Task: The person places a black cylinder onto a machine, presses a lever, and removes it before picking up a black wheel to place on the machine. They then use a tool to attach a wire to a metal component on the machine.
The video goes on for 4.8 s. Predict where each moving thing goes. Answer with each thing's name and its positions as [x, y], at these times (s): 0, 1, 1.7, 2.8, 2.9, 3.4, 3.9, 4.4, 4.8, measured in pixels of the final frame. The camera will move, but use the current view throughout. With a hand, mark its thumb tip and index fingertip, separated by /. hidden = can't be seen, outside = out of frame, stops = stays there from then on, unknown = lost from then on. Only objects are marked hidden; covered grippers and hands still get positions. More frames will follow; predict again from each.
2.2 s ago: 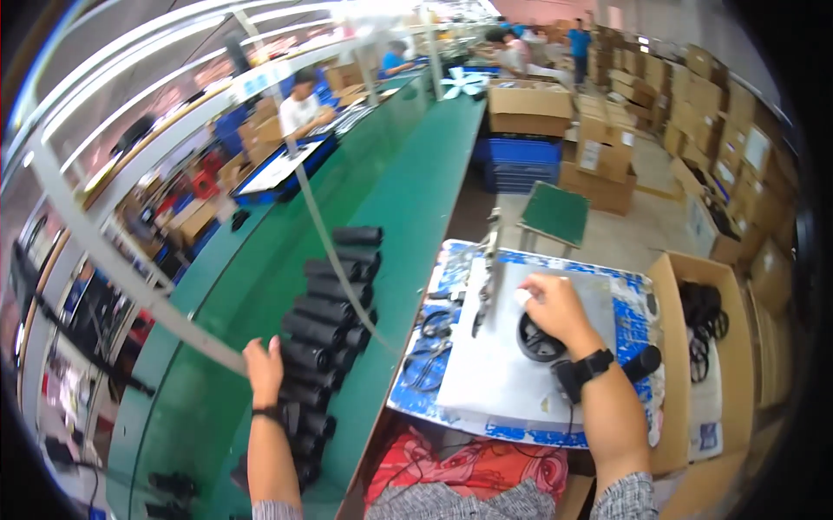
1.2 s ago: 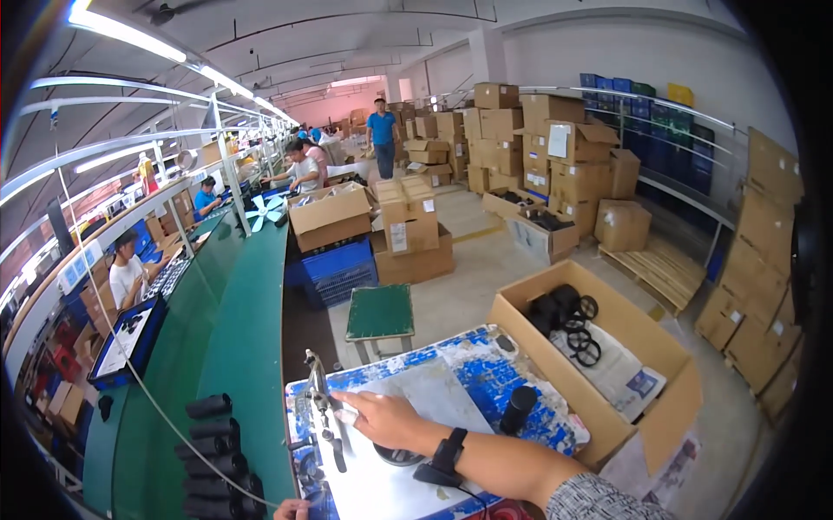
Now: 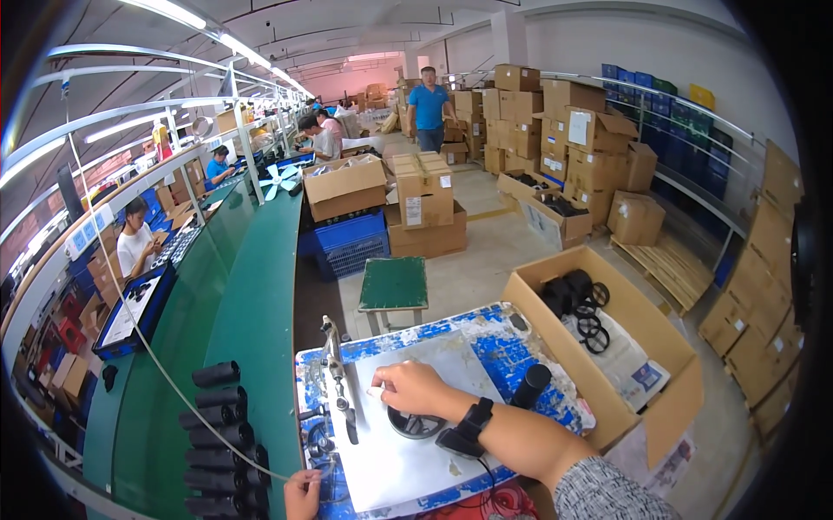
left hand: [318, 479]/[319, 476] [316, 478]/[318, 474] [317, 478]/[318, 474] [311, 351]/[314, 330] [313, 353]/[317, 332] [306, 352]/[307, 332] [322, 333]/[317, 335] stops

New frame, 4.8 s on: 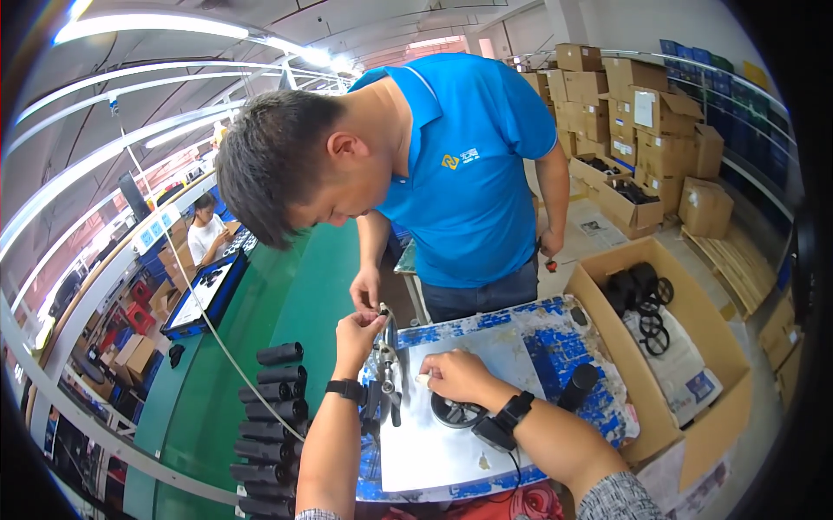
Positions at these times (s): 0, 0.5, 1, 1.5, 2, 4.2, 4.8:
left hand: [382, 318]/[376, 319] [372, 324]/[368, 326] [362, 461]/[362, 467] [388, 486]/[390, 485] [393, 490]/[394, 485] [395, 488]/[395, 486] [343, 427]/[348, 421]

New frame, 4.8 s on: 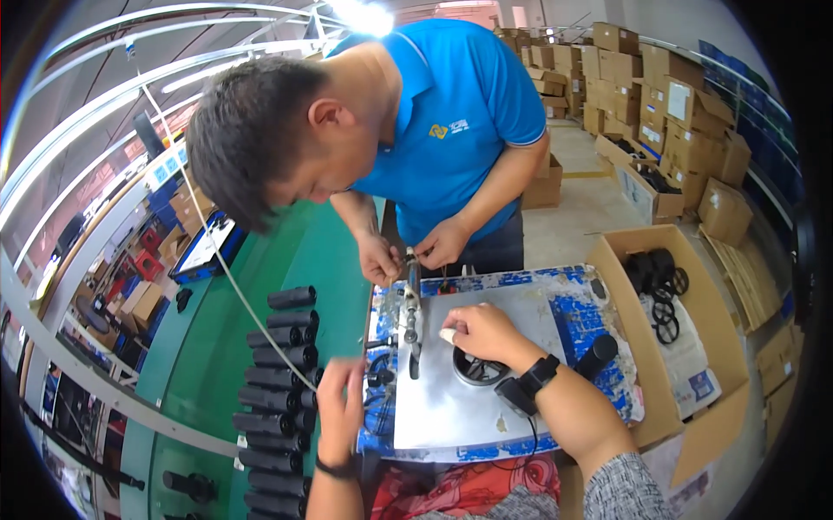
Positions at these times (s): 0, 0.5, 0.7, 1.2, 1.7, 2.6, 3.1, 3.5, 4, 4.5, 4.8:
left hand: [357, 376]/[362, 370] [375, 352]/[375, 339] [377, 352]/[375, 338] [377, 354]/[370, 339] [373, 354]/[368, 352] [402, 432]/[403, 428] [407, 430]/[409, 427] [409, 430]/[411, 428] [411, 428]/[412, 423] [402, 432]/[405, 429] [401, 433]/[404, 430]
right hand: [445, 336]/[449, 331] [445, 334]/[448, 329] [443, 335]/[448, 329] [446, 336]/[445, 329] [454, 337]/[445, 329] [443, 307]/[431, 281] [426, 278]/[407, 250] [462, 310]/[453, 296] [477, 308]/[474, 303] [481, 298]/[475, 301] [479, 298]/[473, 301]

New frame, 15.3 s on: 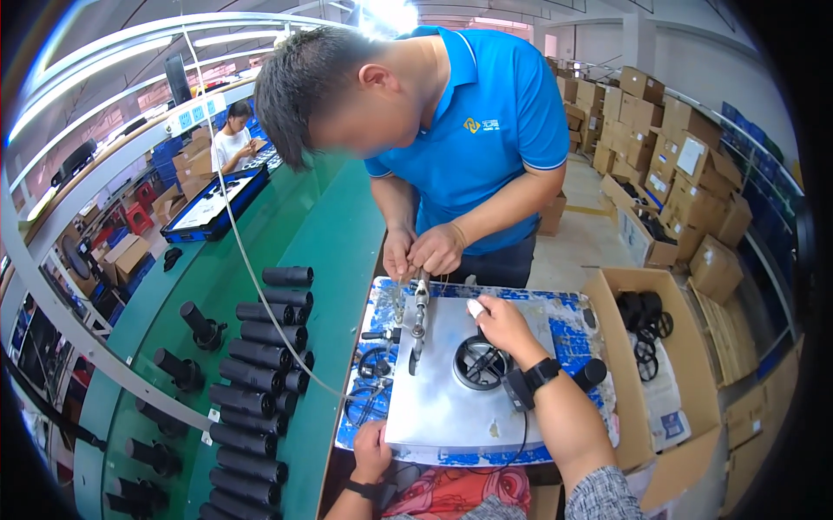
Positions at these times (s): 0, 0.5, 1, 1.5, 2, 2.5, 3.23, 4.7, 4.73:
left hand: [384, 430]/[388, 427] [386, 431]/[389, 427] [384, 430]/[388, 427] [373, 424]/[376, 424] [367, 341]/[370, 329] [372, 339]/[372, 328] [371, 340]/[374, 330] [470, 408]/[468, 377] [471, 409]/[469, 377]

